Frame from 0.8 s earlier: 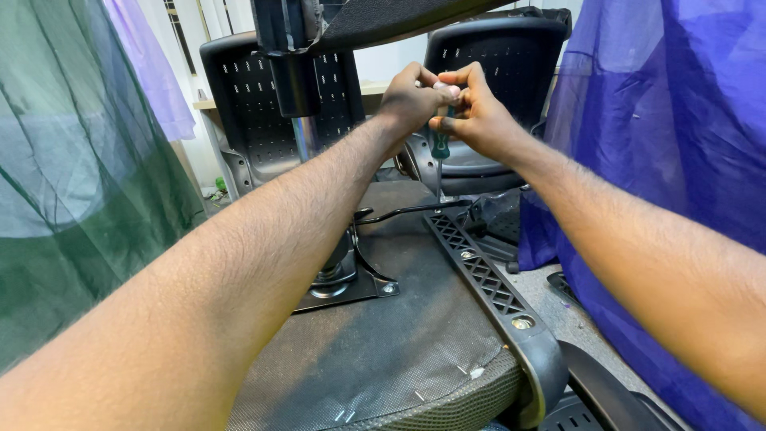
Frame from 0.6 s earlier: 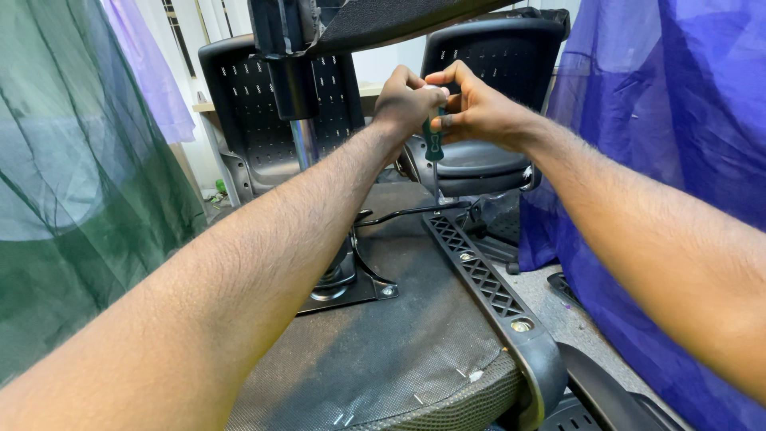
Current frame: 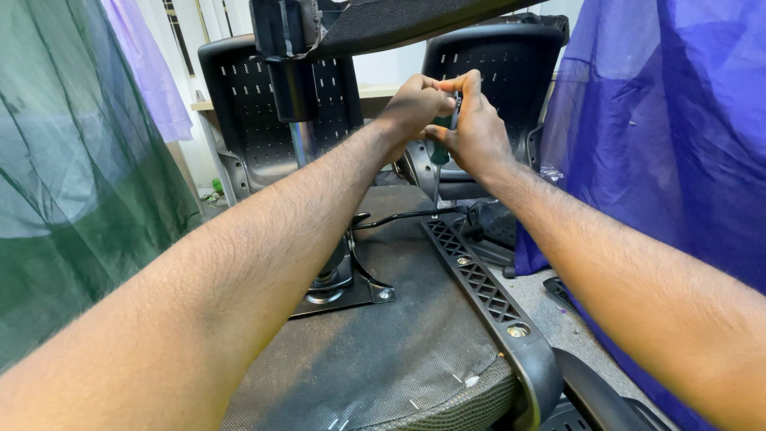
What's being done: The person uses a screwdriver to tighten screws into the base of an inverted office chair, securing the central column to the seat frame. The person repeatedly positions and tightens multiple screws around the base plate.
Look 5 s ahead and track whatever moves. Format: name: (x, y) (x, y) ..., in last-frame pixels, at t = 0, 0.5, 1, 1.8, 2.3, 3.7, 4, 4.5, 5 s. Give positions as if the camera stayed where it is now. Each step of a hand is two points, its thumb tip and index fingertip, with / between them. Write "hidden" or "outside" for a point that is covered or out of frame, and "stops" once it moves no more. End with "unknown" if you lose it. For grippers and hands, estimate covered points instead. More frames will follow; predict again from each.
left hand: (446, 100)/(444, 91) (442, 103)/(437, 95) (440, 95)/(449, 98) (434, 105)/(439, 94) (444, 115)/(431, 97) (435, 115)/(434, 123) (436, 113)/(441, 126) (449, 114)/(431, 112) (441, 117)/(438, 118)
right hand: (427, 129)/(450, 88) (436, 129)/(439, 89) (428, 130)/(445, 87) (434, 129)/(432, 88) (433, 132)/(427, 85) (426, 138)/(423, 86) (442, 121)/(429, 84) (426, 122)/(441, 82) (432, 133)/(429, 87)

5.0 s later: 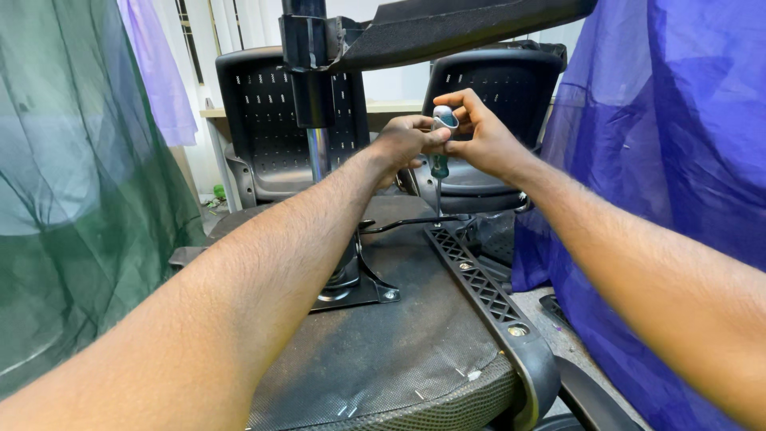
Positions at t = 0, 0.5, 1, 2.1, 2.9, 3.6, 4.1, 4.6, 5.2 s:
green-handled screwdriver: (439, 160) (437, 159) (440, 161) (441, 164) (440, 162) (437, 165) (441, 162) (450, 164) (462, 147)
left hand: (446, 132)/(443, 132) (449, 130)/(442, 135) (448, 129)/(440, 133) (454, 131)/(439, 133) (449, 127)/(432, 135) (447, 129)/(440, 132) (445, 128)/(427, 119) (436, 133)/(435, 134) (402, 163)/(401, 165)
right hand: (437, 146)/(436, 102) (441, 137)/(432, 102) (432, 148)/(434, 105) (433, 144)/(446, 105) (445, 139)/(438, 104) (426, 153)/(431, 105) (437, 150)/(432, 107) (439, 149)/(459, 107) (443, 155)/(479, 111)

